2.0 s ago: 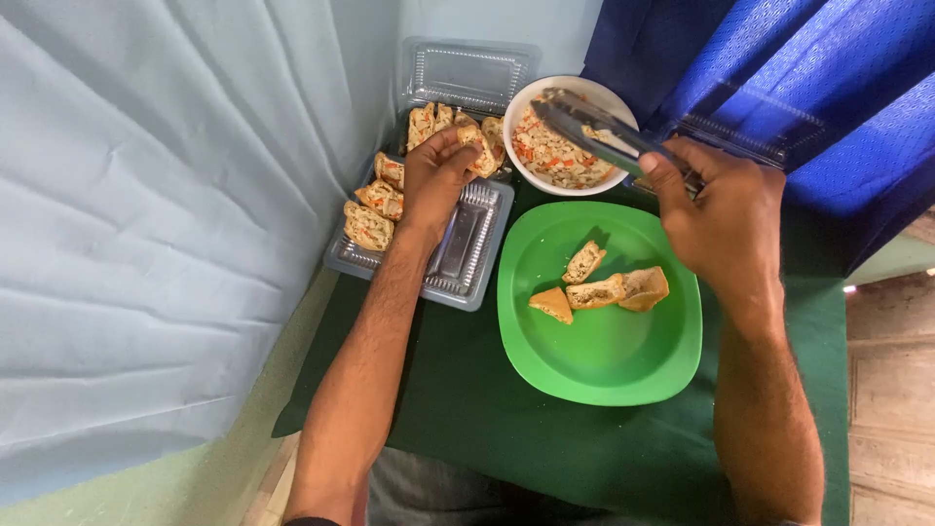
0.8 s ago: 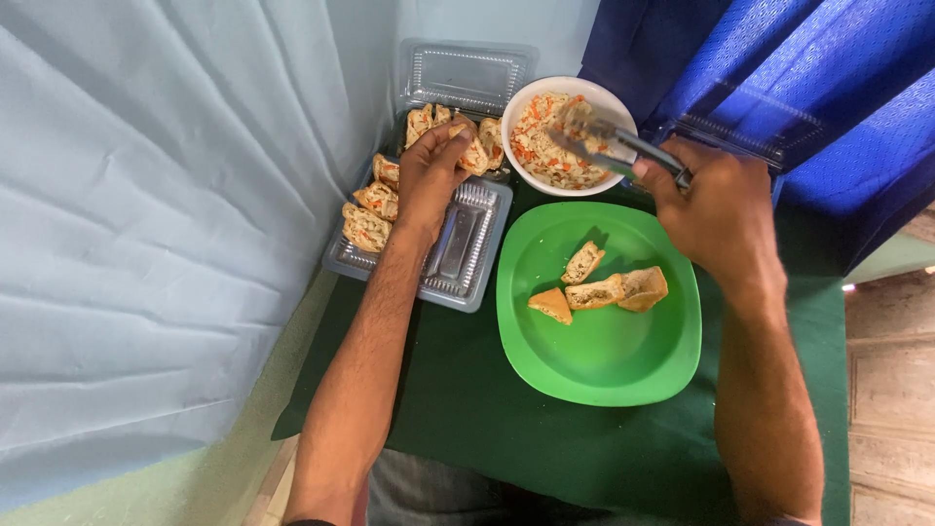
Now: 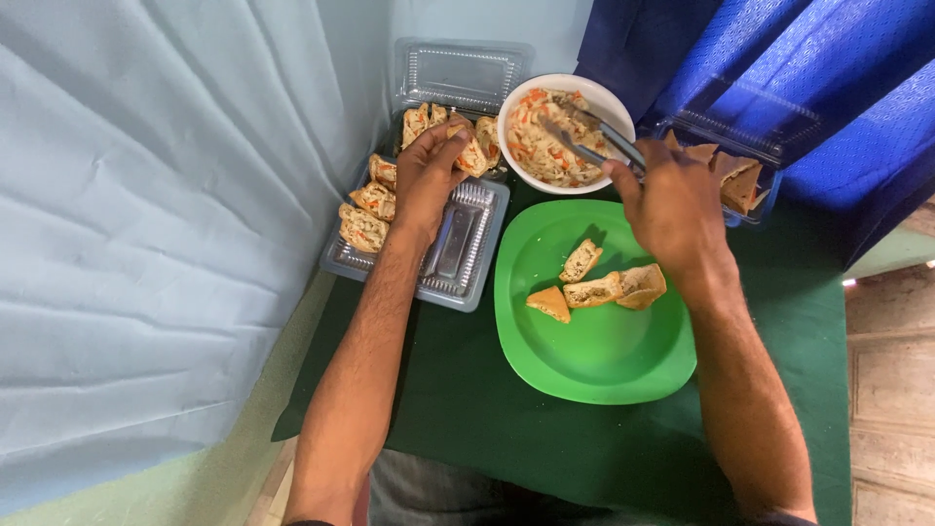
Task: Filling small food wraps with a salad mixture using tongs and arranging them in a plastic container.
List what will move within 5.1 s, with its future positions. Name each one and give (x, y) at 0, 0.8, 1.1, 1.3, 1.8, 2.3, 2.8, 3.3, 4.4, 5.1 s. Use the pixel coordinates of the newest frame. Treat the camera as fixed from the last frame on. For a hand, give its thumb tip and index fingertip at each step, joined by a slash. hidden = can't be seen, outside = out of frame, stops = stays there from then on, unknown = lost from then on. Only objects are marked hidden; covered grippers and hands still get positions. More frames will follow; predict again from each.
metal tongs with black grips: (599, 140) (609, 155) (621, 145) (615, 148) (594, 154) (594, 146) (556, 177) (569, 151) (588, 152) (581, 153)
left hand: (468, 133)/(466, 120) (464, 130)/(466, 120) (466, 130)/(466, 119) (466, 130)/(467, 119) (466, 131)/(469, 120) (460, 121)/(470, 118) (455, 117)/(478, 119) (461, 128)/(469, 120) (462, 135)/(466, 126) (456, 119)/(472, 122)
right hand: (608, 168)/(634, 154) (623, 187)/(641, 154) (627, 180)/(654, 147) (625, 180)/(656, 162) (603, 185)/(618, 164) (616, 165)/(620, 157) (591, 180)/(595, 177) (604, 177)/(610, 169) (603, 178)/(615, 165) (615, 178)/(607, 170)

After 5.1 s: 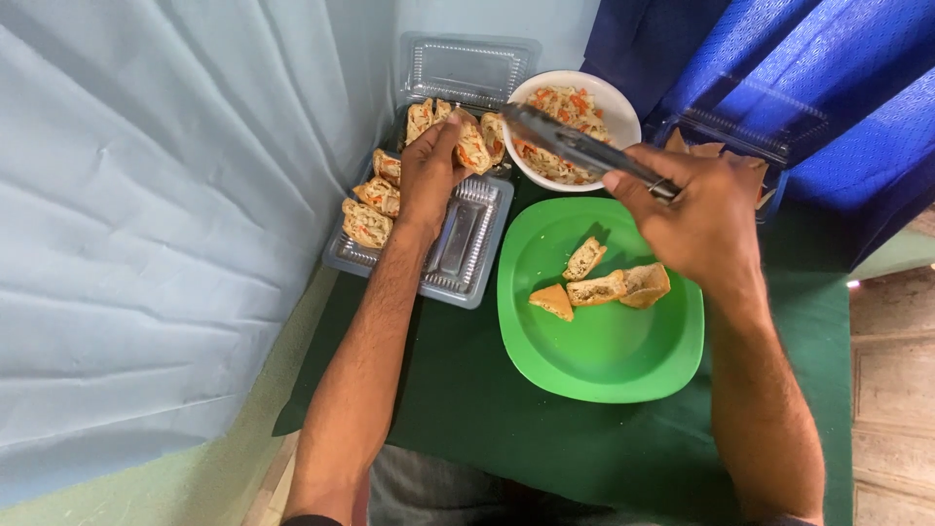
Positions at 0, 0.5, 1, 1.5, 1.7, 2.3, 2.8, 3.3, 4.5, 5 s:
metal tongs with black grips: (587, 150) (564, 165) (584, 169) (570, 174) (573, 161) (553, 170) (566, 170) (562, 160) (597, 155) (605, 145)
left hand: (462, 115)/(477, 119) (462, 122)/(479, 118) (437, 117)/(470, 120) (455, 124)/(473, 115) (450, 111)/(480, 110) (445, 106)/(488, 121) (440, 103)/(469, 114) (459, 123)/(471, 113) (469, 138)/(462, 114) (470, 135)/(464, 116)
right hand: (621, 177)/(614, 168) (611, 187)/(605, 175) (607, 193)/(622, 164) (600, 195)/(603, 183) (604, 187)/(606, 175) (578, 194)/(586, 167) (598, 189)/(601, 173) (599, 189)/(619, 159) (612, 182)/(624, 166) (628, 163)/(631, 157)

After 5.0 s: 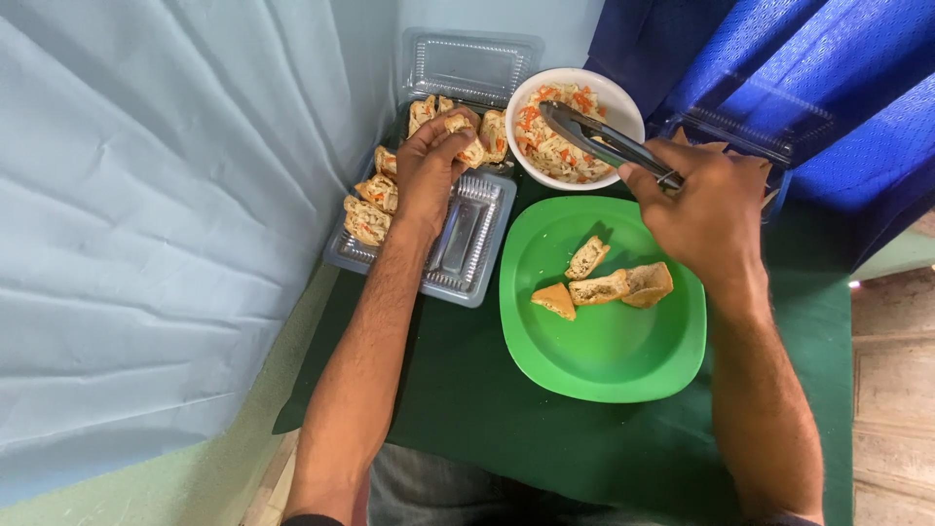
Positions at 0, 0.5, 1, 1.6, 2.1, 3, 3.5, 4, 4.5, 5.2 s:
metal tongs with black grips: (608, 143) (565, 164) (567, 149) (630, 130) (596, 144) (586, 146) (592, 147) (612, 134) (605, 139) (554, 167)
left hand: (472, 132)/(466, 113) (458, 114)/(473, 112) (461, 119)/(470, 108) (466, 133)/(468, 120) (462, 119)/(470, 113) (464, 118)/(479, 115) (466, 117)/(479, 115) (464, 110)/(479, 126) (455, 108)/(475, 118) (455, 110)/(478, 109)
right hand: (631, 162)/(634, 156) (591, 194)/(607, 157) (601, 183)/(619, 153) (645, 156)/(672, 132) (617, 180)/(628, 144) (610, 185)/(618, 142) (611, 176)/(624, 142) (627, 160)/(639, 145) (636, 160)/(650, 137) (587, 176)/(590, 162)

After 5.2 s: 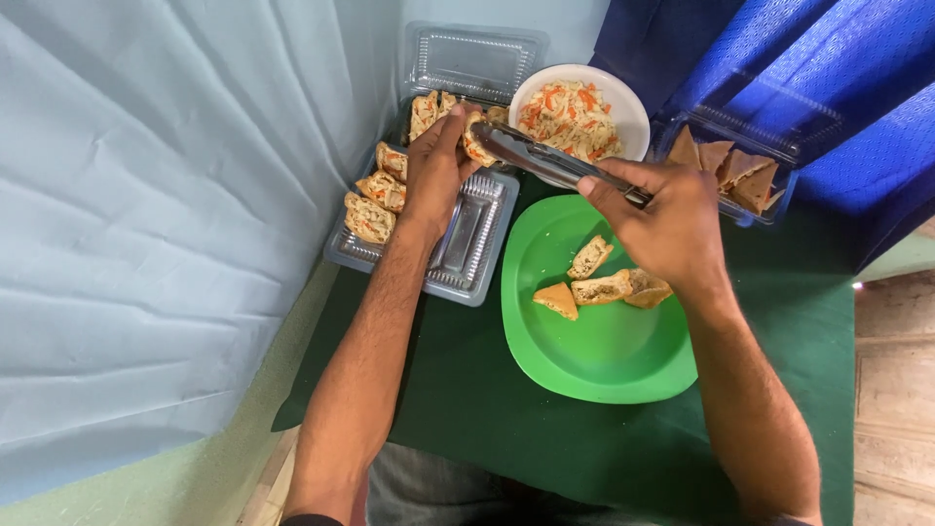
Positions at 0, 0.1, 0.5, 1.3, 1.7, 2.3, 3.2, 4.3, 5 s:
metal tongs with black grips: (560, 165) (557, 164) (569, 144) (627, 138) (614, 144) (622, 136) (576, 163) (581, 154) (584, 155)
left hand: (459, 106)/(482, 105) (461, 110)/(482, 107) (459, 115)/(475, 113) (470, 116)/(471, 113) (468, 103)/(476, 105) (469, 107)/(477, 106) (464, 101)/(484, 99) (481, 128)/(485, 104) (478, 131)/(484, 107)
right hand: (593, 175)/(597, 160) (590, 172)/(594, 158) (613, 165)/(617, 154) (632, 160)/(658, 133) (621, 175)/(647, 151) (632, 158)/(653, 134) (604, 182)/(616, 158) (611, 175)/(622, 167) (618, 180)/(624, 170)

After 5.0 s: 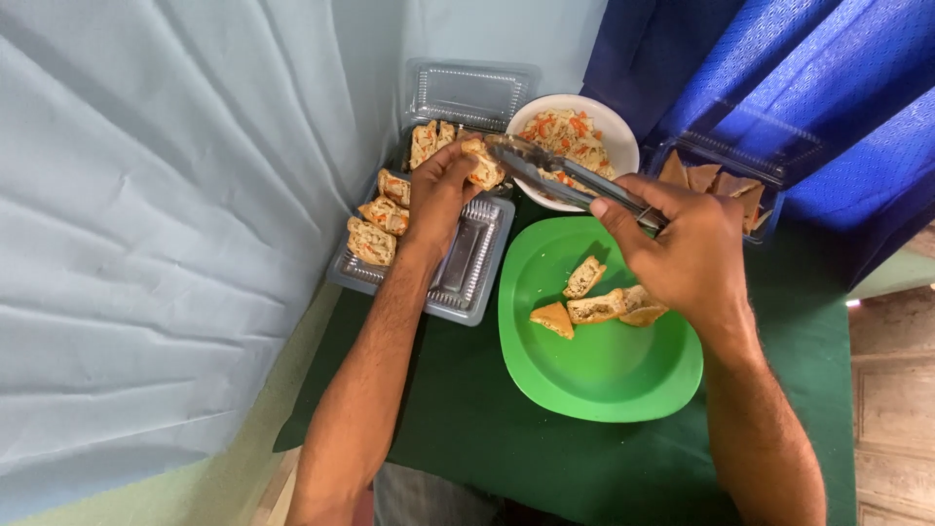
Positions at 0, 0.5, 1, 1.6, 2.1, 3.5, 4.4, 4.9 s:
metal tongs with black grips: (573, 183) (571, 186) (578, 166) (597, 157) (601, 159) stops
left hand: (474, 159)/(479, 136) (477, 159)/(478, 149) (466, 160)/(474, 141) (460, 164)/(471, 145) (461, 168)/(472, 148) (488, 172)/(484, 146) (469, 163)/(483, 141) (459, 144)/(474, 129)
right hand: (606, 205)/(611, 197) (601, 209)/(609, 197) (609, 180)/(612, 175) (616, 184)/(637, 166) (612, 195)/(636, 171) (612, 194)/(635, 173) (613, 194)/(634, 173) (622, 188)/(636, 173)

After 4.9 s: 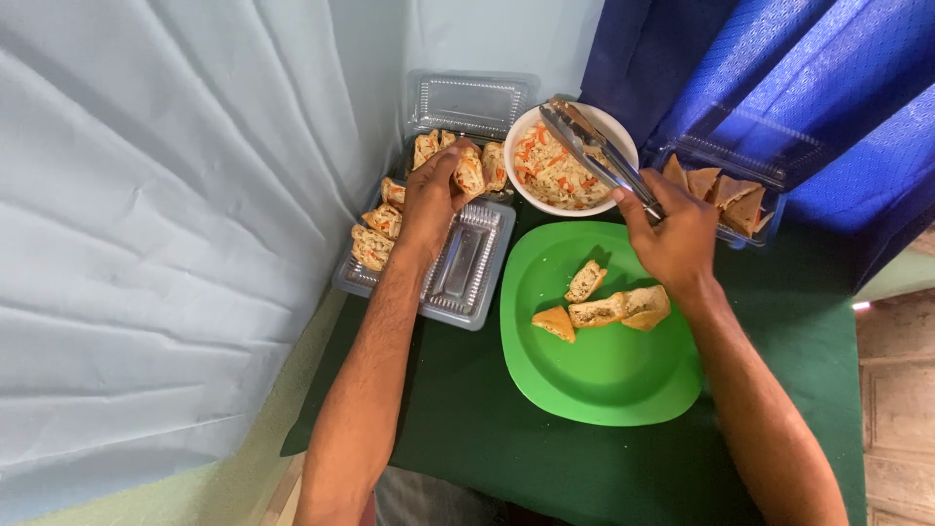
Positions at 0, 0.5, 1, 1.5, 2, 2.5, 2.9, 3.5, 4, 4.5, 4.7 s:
metal tongs with black grips: (602, 159) (544, 201) (528, 191) (524, 188) (571, 156) (600, 171) (593, 170) (594, 170) (604, 166) (588, 175) (590, 171)
golden wrap stuffed with salad: (469, 171) (467, 168) (454, 165) (448, 160) (447, 161) (447, 162) (448, 161) (454, 165) stops
left hand: (456, 149)/(471, 134) (447, 154)/(465, 135) (436, 150)/(454, 130) (430, 145)/(442, 126) (453, 156)/(446, 132) (452, 162)/(448, 134) (451, 155)/(448, 136) (447, 152)/(446, 138) (451, 147)/(452, 136) stops
right hand: (616, 189)/(630, 174) (558, 227)/(575, 203) (548, 213)/(557, 196) (555, 207)/(562, 195) (596, 179)/(601, 169) (615, 189)/(633, 173) (606, 193)/(626, 175) (612, 191)/(620, 193) (618, 185)/(636, 175) (606, 203)/(624, 171) (608, 201)/(627, 169)

